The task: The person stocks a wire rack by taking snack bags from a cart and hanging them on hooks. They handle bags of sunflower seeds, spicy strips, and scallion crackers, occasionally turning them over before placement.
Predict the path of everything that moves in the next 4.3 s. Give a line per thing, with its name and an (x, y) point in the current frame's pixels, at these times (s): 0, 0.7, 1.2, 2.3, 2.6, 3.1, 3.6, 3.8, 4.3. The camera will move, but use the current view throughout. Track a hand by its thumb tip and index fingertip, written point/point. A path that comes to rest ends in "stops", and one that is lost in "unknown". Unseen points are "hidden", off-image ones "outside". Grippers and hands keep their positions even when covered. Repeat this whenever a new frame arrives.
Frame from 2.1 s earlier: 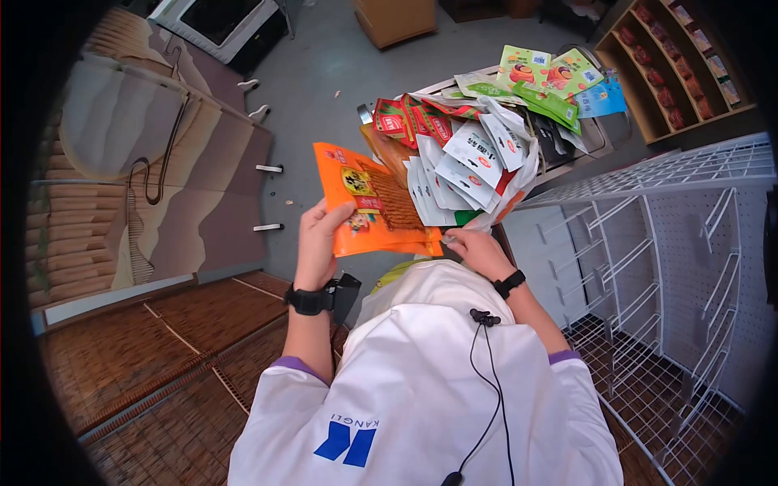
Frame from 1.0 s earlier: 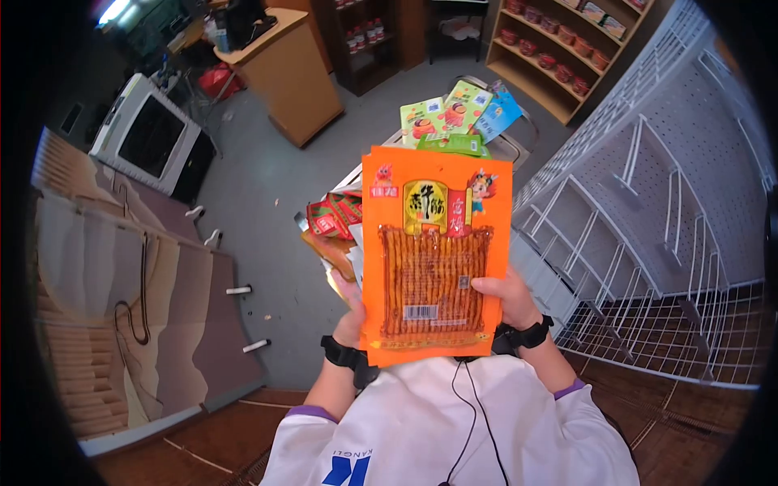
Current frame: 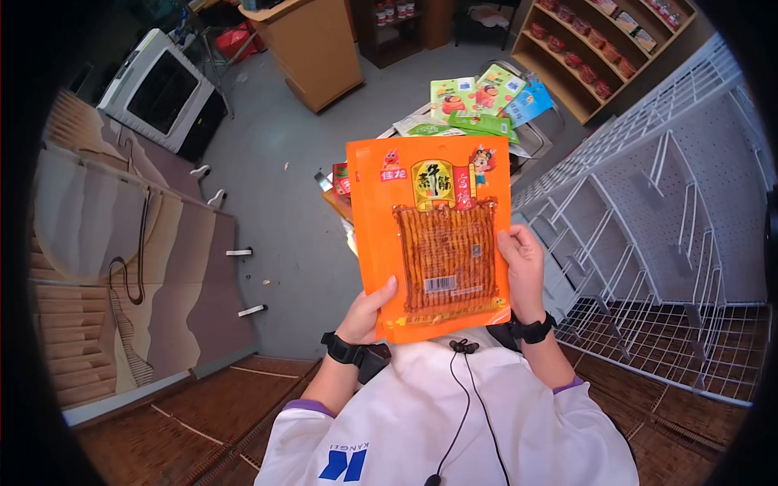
orange spicy strip bag: (440, 237) (480, 215) (535, 241) (577, 272) (579, 267) (575, 294) (574, 296) (576, 294) (584, 284)
orange spicy strip bag: hidden (394, 228) (448, 236) (440, 236) (428, 238) (435, 231) (433, 230) (430, 229) hidden
orange spicy strip bag: hidden (344, 218) (391, 218) hidden hidden hidden hidden hidden hidden
left hand: (387, 280)/(403, 264) (368, 266)/(388, 253) (421, 269)/(434, 253) (390, 269)/(404, 254) (382, 265)/(395, 253) (385, 254)/(401, 245) (381, 248)/(399, 240) (381, 250)/(398, 243) unknown
right hand: (497, 233)/(493, 236) (538, 227)/(530, 231) (580, 255)/(576, 249) (556, 250)/(537, 246) (573, 255)/(541, 248) (567, 273)/(545, 258) (570, 277)/(544, 256) (572, 274)/(545, 252) (580, 267)/(549, 247)

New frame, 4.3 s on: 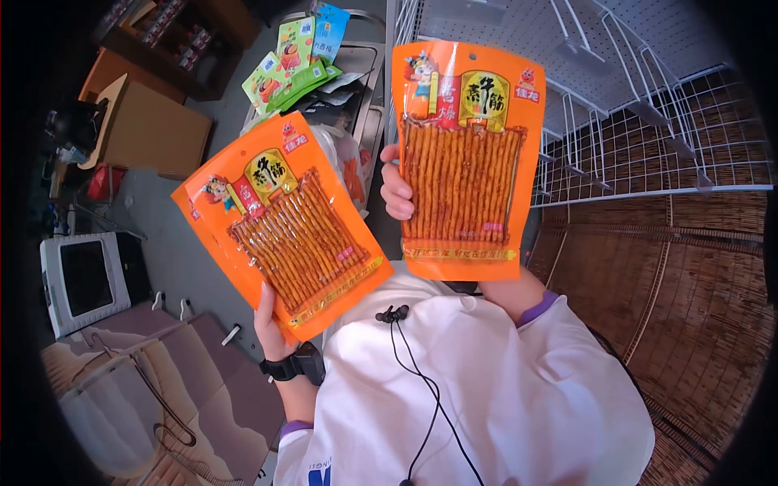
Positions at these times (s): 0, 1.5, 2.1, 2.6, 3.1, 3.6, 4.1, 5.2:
orange spicy strip bag: (466, 163) outside outside hidden hidden outside outside outside

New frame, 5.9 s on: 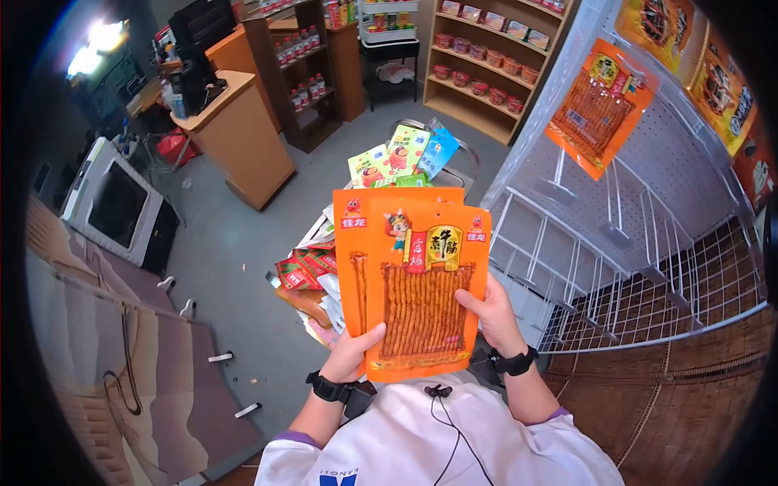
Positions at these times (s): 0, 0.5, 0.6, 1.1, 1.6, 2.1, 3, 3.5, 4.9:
orange spicy strip bag: (425, 292) (591, 212) (603, 192) (614, 164) (622, 137) (619, 131) (611, 114) (611, 114) hidden
orange spicy strip bag: (356, 265) (373, 289) (373, 292) (362, 291) (357, 291) (356, 291) (371, 302) (411, 298) (617, 150)
left hand: (382, 328)/(385, 305) (353, 327)/(356, 307) (355, 331)/(358, 313) (346, 331)/(360, 324) (344, 331)/(352, 320) (342, 331)/(355, 326) (353, 346)/(367, 337) (374, 349)/(381, 328) (370, 348)/(382, 324)
right hand: (459, 291)/(460, 263) (619, 220)/(624, 201) (631, 200)/(634, 185) unknown

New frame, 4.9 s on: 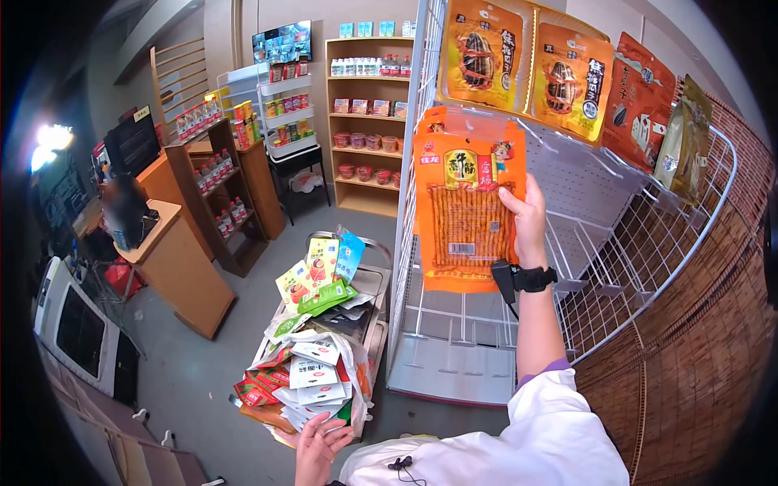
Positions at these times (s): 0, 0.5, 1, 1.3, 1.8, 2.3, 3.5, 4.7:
orange spicy strip bag: (468, 209) (470, 205) (469, 199) (473, 202) (469, 195) (462, 188) (461, 178) (459, 180)
right hand: (503, 188)/(504, 170) (507, 183)/(509, 166) (505, 177)/(506, 162) (508, 177)/(511, 156) (498, 172)/(505, 156) (497, 175)/(493, 169) (484, 184)/(491, 170) (526, 155)/(513, 152)

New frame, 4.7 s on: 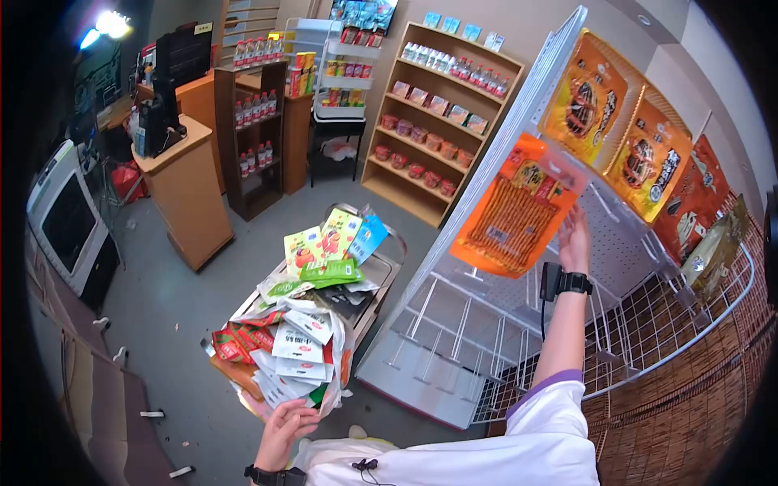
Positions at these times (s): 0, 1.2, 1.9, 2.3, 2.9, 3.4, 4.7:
left hand: (299, 417)/(303, 403) (301, 414)/(304, 402) (306, 413)/(308, 400) (306, 411)/(309, 398) (307, 409)/(308, 396) (313, 407)/(315, 392) (245, 403)/(244, 397)
right hand: (584, 210)/(571, 201) (564, 187)/(553, 182) (560, 181)/(554, 176) (573, 194)/(561, 184) (576, 195)/(561, 183) (546, 197)/(537, 191) (410, 348)/(404, 342)

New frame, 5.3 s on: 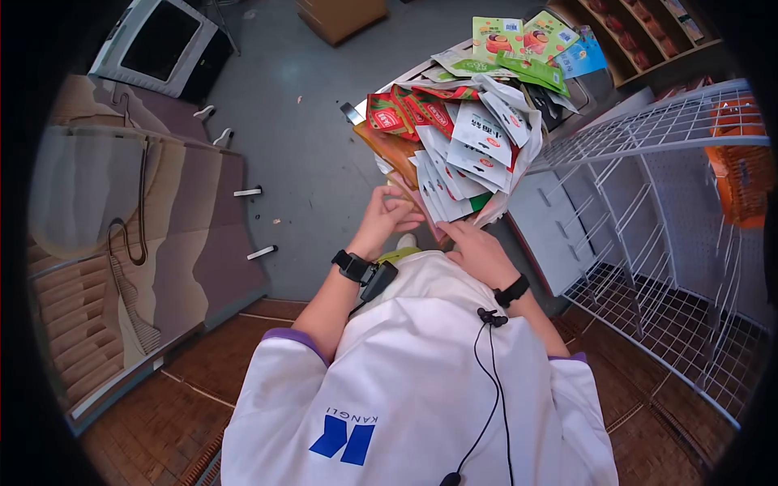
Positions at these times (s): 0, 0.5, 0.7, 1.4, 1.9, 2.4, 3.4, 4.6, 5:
red gold-edged snack bags: (416, 209) (408, 197) (386, 197) (519, 276) (630, 270) (679, 262) (588, 235) (289, 177) (290, 175)
white snack packets: (444, 182) (444, 182) (444, 182) (444, 182) (444, 182) (444, 182) (444, 182) (440, 159) (437, 161)
left hand: (409, 203)/(400, 193) (390, 198)/(388, 183) (354, 183)/(354, 169) (440, 272)/(462, 246) (589, 286)/(594, 250) (613, 287)/(610, 255) (568, 273)/(563, 261) (291, 202)/(290, 194) (293, 198)/(291, 191)
right hand: (452, 253)/(445, 224) (448, 234)/(443, 227) (462, 247)/(453, 233) (616, 258)/(625, 236) (625, 310)/(638, 274) (687, 299)/(698, 274) (596, 254)/(603, 230) (417, 154)/(422, 132) (424, 160)/(424, 145)

